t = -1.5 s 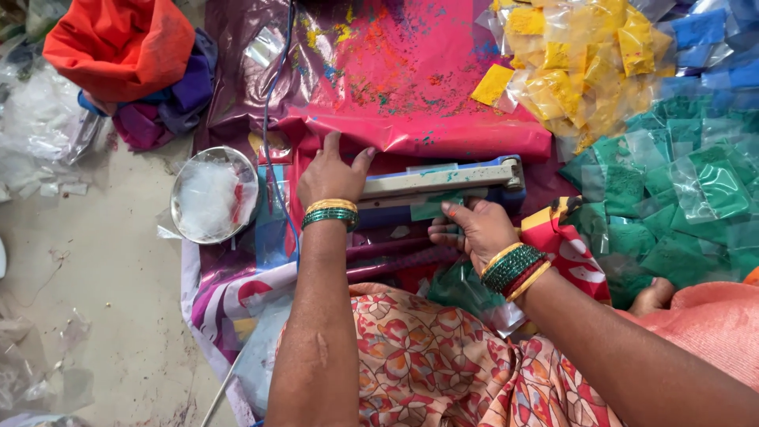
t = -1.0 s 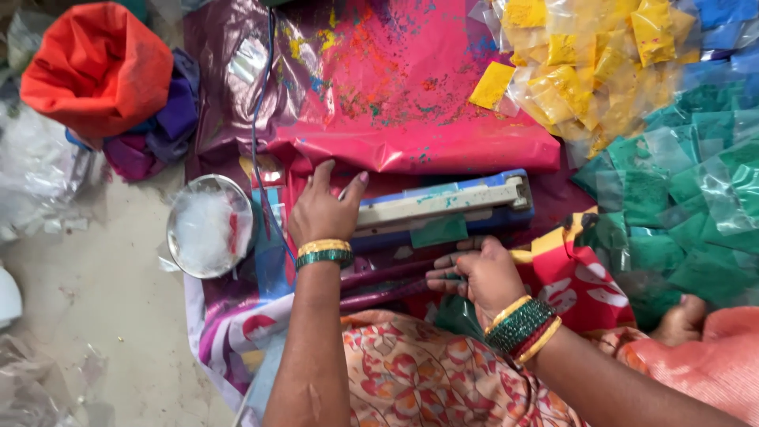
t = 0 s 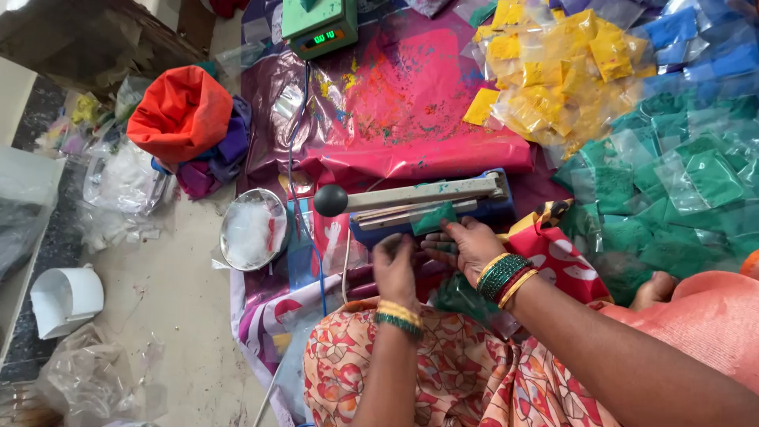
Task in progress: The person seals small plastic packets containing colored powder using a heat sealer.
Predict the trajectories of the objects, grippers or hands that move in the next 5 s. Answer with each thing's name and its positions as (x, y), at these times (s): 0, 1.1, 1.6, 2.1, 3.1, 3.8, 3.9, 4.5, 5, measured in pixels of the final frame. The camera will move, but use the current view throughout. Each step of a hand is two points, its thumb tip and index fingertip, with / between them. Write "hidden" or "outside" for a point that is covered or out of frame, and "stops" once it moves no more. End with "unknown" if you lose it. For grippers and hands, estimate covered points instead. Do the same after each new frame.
small green powder packet: (432, 218) (427, 228) (421, 270) (412, 282) hidden hidden hidden hidden hidden
left hand: (401, 237)/(396, 234) (408, 226)/(406, 224) (403, 270)/(402, 263) (394, 275)/(397, 275) (437, 281)/(432, 269) (476, 308)/(458, 267) (467, 296)/(457, 269) (446, 278)/(450, 269) (433, 272)/(440, 268)
right hand: (445, 223)/(441, 224) (440, 226)/(433, 224) (423, 251)/(422, 252) (461, 259)/(459, 257) (547, 302)/(500, 276) (491, 278)/(485, 272) (486, 277)/(482, 269) (470, 277)/(468, 273) (465, 262)/(465, 260)

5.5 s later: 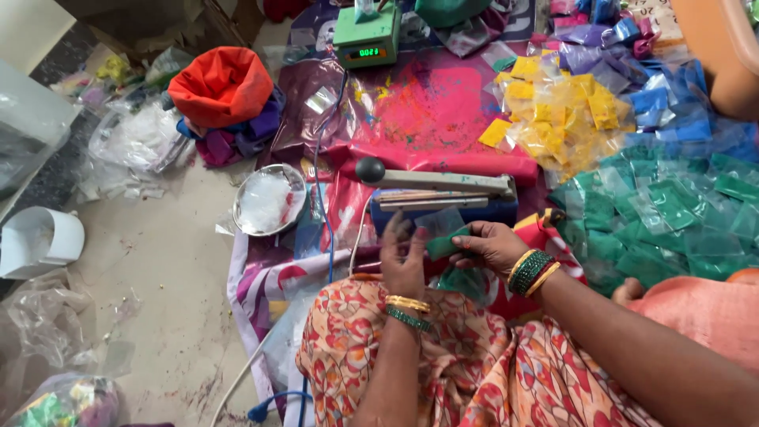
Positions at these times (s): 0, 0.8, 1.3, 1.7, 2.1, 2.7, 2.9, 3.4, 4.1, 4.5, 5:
small green powder packet: (442, 238) (424, 227) (429, 226) (438, 216) (437, 216) (440, 217) (440, 217) (440, 217) (445, 217) (441, 216) (437, 221)
left hand: (419, 229)/(407, 217) (403, 137)/(373, 137) (399, 126)/(375, 134) (397, 142)/(372, 135) (396, 162)/(372, 150) (392, 162)/(371, 156) (391, 160)/(371, 157) (400, 163)/(377, 159) (430, 208)/(430, 216) (427, 208)/(423, 208) (424, 213)/(420, 212)
right hand: (459, 237)/(454, 235) (440, 219)/(436, 217) (443, 216)/(441, 219) (452, 206)/(448, 207) (453, 203)/(449, 206) (449, 223)/(451, 220) (456, 231)/(457, 221) (458, 237)/(456, 225) (465, 211)/(457, 212) stops

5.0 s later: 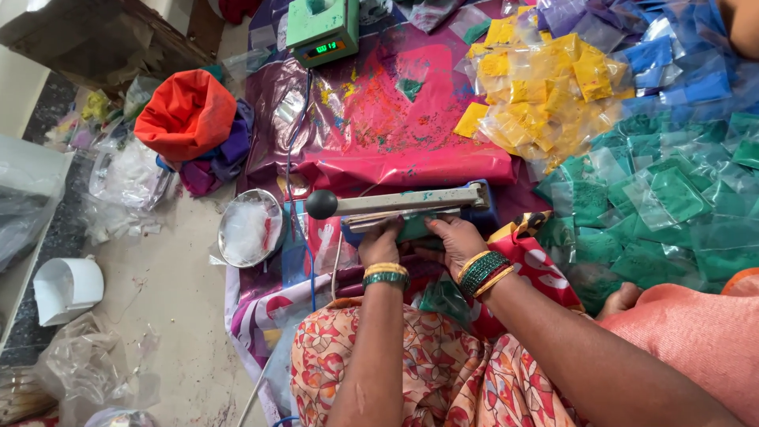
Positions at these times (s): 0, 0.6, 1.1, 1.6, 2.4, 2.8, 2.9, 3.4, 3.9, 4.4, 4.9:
small green powder packet: (414, 227) (415, 278) hidden hidden hidden hidden hidden hidden hidden hidden hidden
small green powder packet: hidden hidden (450, 293) (442, 293) (449, 285) (441, 284) (435, 285) (445, 277) (448, 271) (440, 285) (441, 283)
left hand: (398, 221)/(395, 219) (393, 270)/(395, 266) (424, 277)/(420, 265) (424, 278)/(426, 260) (464, 299)/(450, 254) (457, 287)/(453, 257) (459, 282)/(453, 254) (452, 285)/(448, 254) (434, 268)/(435, 255) (424, 264)/(425, 257) (425, 261)/(427, 255)
right hand: (430, 218)/(422, 216) (413, 266)/(413, 264) (652, 189)/(677, 165) (465, 312)/(434, 292) (458, 260)/(455, 258) (457, 259)/(446, 255) (455, 275)/(439, 273) (462, 275)/(453, 262) (473, 264)/(468, 259) (465, 292)/(460, 284) (458, 283)/(440, 264)

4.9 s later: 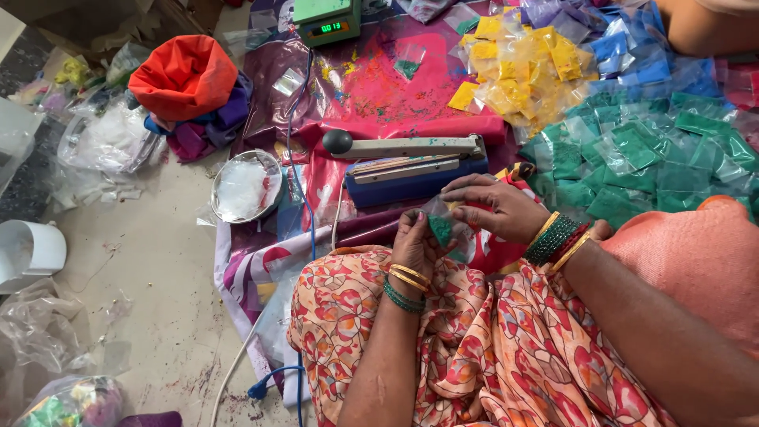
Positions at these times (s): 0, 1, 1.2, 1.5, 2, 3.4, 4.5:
small green powder packet: (440, 224) (447, 237) (448, 236) (445, 233) (429, 206) (414, 183) (420, 187)
left hand: (422, 213)/(423, 210) (440, 224)/(439, 216) (438, 222)/(434, 220) (431, 221)/(428, 220) (411, 209)/(411, 209) (369, 116)/(343, 116) (369, 132)/(344, 128)
right hand: (459, 216)/(443, 201) (473, 220)/(458, 214) (470, 217)/(460, 212) (465, 209)/(462, 201) (436, 220)/(433, 210) (415, 184)/(414, 182) (418, 204)/(428, 198)

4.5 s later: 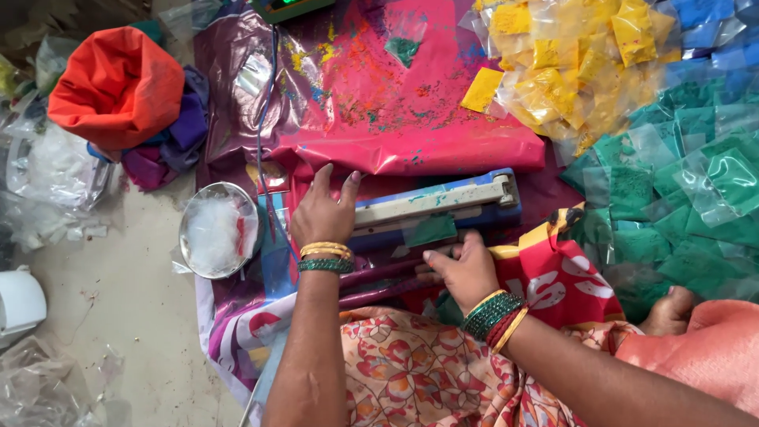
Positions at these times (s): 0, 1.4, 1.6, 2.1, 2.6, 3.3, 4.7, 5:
blue heat sealer with grey lever: (422, 210) (434, 226) stops
small green powder packet: (429, 228) (439, 234) (437, 232) (433, 234) (428, 245) (455, 314) hidden hidden
left hand: (355, 175)/(325, 166) (415, 221)/(414, 223) (412, 220)/(410, 221) (414, 224)/(412, 221) (408, 236)/(402, 228) (432, 293)/(430, 290) (489, 352)/(452, 291) (456, 331)/(454, 320)
right hand: (429, 252)/(441, 240) (445, 230)/(439, 228) (445, 230)/(438, 225) (443, 227)/(436, 227) (435, 239)/(433, 231) (456, 283)/(456, 280) (484, 319)/(481, 313) (482, 333)/(480, 321)

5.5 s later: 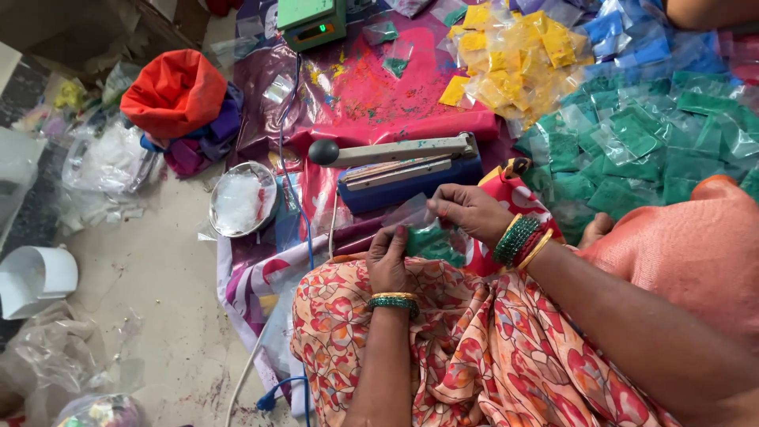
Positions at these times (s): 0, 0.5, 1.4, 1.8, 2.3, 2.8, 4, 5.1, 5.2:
small green powder packet: (417, 230) (421, 246) (427, 236) (429, 236) (419, 224) (400, 210) (405, 186) (408, 192) (408, 192)
left hand: (402, 230)/(405, 229) (414, 231)/(411, 226) (415, 230)/(413, 226) (411, 228)/(411, 228) (391, 226)/(397, 223) (343, 195)/(319, 187) (344, 141)/(324, 141) (316, 133)/(304, 137) (274, 140)/(277, 141)
right hand: (431, 215)/(431, 217) (439, 246)/(441, 245) (435, 226)/(433, 225) (439, 223)/(442, 223) (425, 236)/(420, 230) (407, 216)/(404, 215) (407, 187)/(403, 186) (406, 212)/(405, 209) (409, 208)/(409, 207)

